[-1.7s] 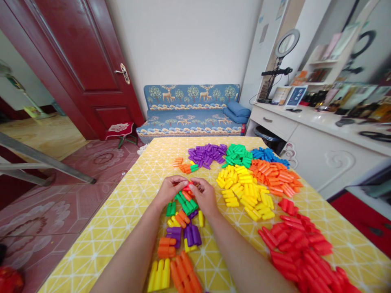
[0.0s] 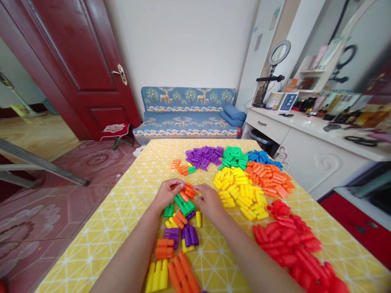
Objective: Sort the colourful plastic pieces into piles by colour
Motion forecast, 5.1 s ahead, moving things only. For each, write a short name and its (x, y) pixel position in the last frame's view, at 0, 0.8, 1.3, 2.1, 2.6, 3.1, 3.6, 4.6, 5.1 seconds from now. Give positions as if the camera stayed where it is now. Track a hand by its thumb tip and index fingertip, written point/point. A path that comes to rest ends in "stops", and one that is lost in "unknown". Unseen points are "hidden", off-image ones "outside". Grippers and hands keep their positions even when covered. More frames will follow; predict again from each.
orange plastic piece: (190, 190) (205, 187) (253, 162) hidden hidden hidden hidden hidden hidden
small yellow plastic piece: (189, 165) (189, 165) (189, 165) (189, 165) (189, 165) (191, 166) (192, 166) (220, 164) hidden
green double-tube piece: (192, 170) (192, 170) (192, 170) (192, 170) (192, 170) (193, 169) (188, 182) stops
orange double-tube piece: (183, 170) (183, 170) (183, 170) (183, 170) (183, 170) (187, 171) (182, 188) stops
left hand: (185, 185)/(186, 186) (185, 185)/(186, 185) (185, 185)/(185, 185) (178, 180)/(181, 177) (177, 179)/(179, 173) (192, 175)/(193, 167) (189, 167)/(193, 165) (218, 164)/(217, 162) (180, 168)/(182, 165)
right hand: (197, 198)/(192, 189) (205, 192)/(204, 181) (252, 166)/(254, 161) (216, 171)/(215, 168) (188, 185)/(184, 186) (198, 179)/(192, 184) (204, 177)/(195, 182) (196, 188)/(190, 187) (195, 188)/(190, 186)

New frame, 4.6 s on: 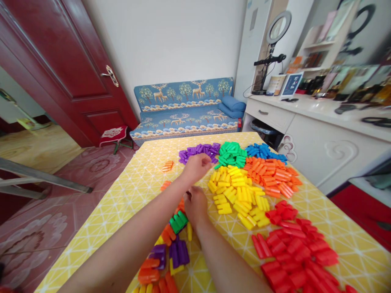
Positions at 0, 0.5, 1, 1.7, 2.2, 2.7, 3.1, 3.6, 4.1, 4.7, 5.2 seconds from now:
orange pronged plastic piece: (168, 166) (168, 171) (178, 172) (176, 183) (186, 184) (191, 175) (275, 168) hidden hidden hidden hidden
orange double-tube piece: (172, 195) (172, 195) (172, 195) (170, 192) (169, 190) (170, 189) (171, 187) (172, 187) (173, 188) (174, 189) (165, 188)
left hand: (210, 164)/(210, 163) (171, 171)/(174, 168) (170, 176)/(174, 167) (175, 187)/(179, 182) (173, 193)/(176, 185) (173, 191)/(174, 180) (170, 191)/(174, 183) (172, 192)/(174, 183) (175, 195)/(176, 186) (170, 196)/(174, 184) (167, 188)/(170, 189)
right hand: (188, 194)/(182, 193) (186, 194)/(181, 192) (186, 194)/(181, 193) (178, 192)/(178, 180) (186, 187)/(186, 184) (193, 177)/(197, 172) (273, 169)/(273, 166) (265, 165)/(266, 163) (180, 194)/(179, 187) (188, 192)/(187, 190) (185, 194)/(186, 187)

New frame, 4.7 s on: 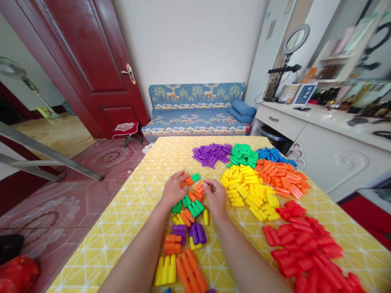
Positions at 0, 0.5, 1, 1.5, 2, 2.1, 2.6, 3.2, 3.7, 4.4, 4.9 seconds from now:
green double-tube piece: (195, 177) (191, 176) (202, 182) (202, 214) stops
orange double-tube piece: (188, 181) (182, 180) (186, 185) (195, 189) (206, 173) (224, 160) (283, 168) hidden hidden hidden hidden
left hand: (187, 186)/(190, 176) (186, 178)/(187, 181) (187, 180)/(187, 188) (189, 185)/(191, 183) (189, 182)/(189, 187) (189, 182)/(187, 189) (189, 182)/(187, 189) (188, 181)/(184, 190) (185, 178)/(183, 187) (191, 184)/(192, 182) (196, 197)/(198, 184)
right hand: (205, 184)/(203, 182) (202, 185)/(202, 180) (200, 186)/(197, 185) (198, 187)/(199, 182) (213, 172)/(214, 169) (230, 159)/(232, 157) (285, 167)/(288, 166) (265, 163)/(265, 163) (193, 200)/(191, 185) (197, 195)/(197, 183) (199, 194)/(196, 186)

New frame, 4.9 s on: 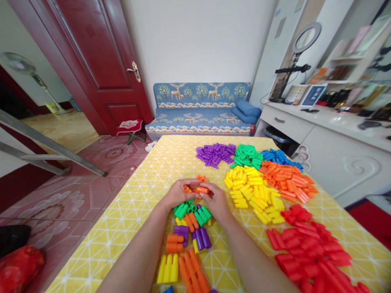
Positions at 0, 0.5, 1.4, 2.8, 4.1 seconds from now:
orange plastic piece: (202, 190) (204, 185) (280, 151) hidden hidden
orange plastic piece: (188, 190) (191, 190) (189, 186) (186, 187) (192, 181)
left hand: (200, 196)/(201, 184) (199, 198)/(200, 192) (197, 186)/(198, 184) (198, 189)/(197, 184) (191, 177)/(193, 186)
right hand: (202, 193)/(199, 185) (203, 188)/(201, 184) (283, 149)/(285, 146) (197, 188)/(198, 180) (203, 183)/(199, 181)

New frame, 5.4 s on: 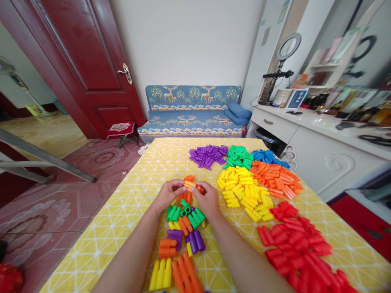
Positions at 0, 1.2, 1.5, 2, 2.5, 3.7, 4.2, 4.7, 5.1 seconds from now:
orange plastic piece: (190, 185) (277, 158) (273, 164) hidden hidden hidden hidden hidden hidden
orange plastic piece: (190, 177) (190, 177) (190, 177) (190, 177) (190, 177) (191, 185) (190, 185) (194, 182) (242, 152)
right hand: (193, 188)/(193, 186) (279, 157)/(282, 157) (276, 159)/(284, 164) (277, 161)/(284, 165) unknown

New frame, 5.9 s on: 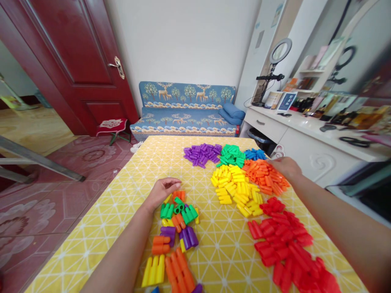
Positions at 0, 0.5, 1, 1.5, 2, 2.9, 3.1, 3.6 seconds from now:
large orange tube piece: (180, 269) (180, 269) (180, 269) (180, 269) (175, 281) (189, 202) (191, 197) hidden
blue tube piece: hidden outside outside outside outside (191, 198) (192, 200) (187, 202)
purple tube piece: (197, 289) (197, 289) (197, 289) (197, 289) (196, 258) (194, 214) (195, 219) hidden
orange stacked tube piece: (161, 245) (161, 245) (161, 245) (155, 251) (188, 199) hidden hidden hidden
green and yellow tube piece: (167, 213) (167, 213) (167, 213) (166, 206) (182, 181) stops
orange double-tube piece: (178, 221) (178, 221) (183, 187) (198, 170) stops
left hand: (182, 185)/(182, 183) (177, 181)/(180, 182) (172, 176)/(176, 176) (169, 174)/(175, 175) (170, 175)/(176, 175) (175, 177)/(178, 177) (177, 180)/(180, 178) (178, 181)/(181, 178)

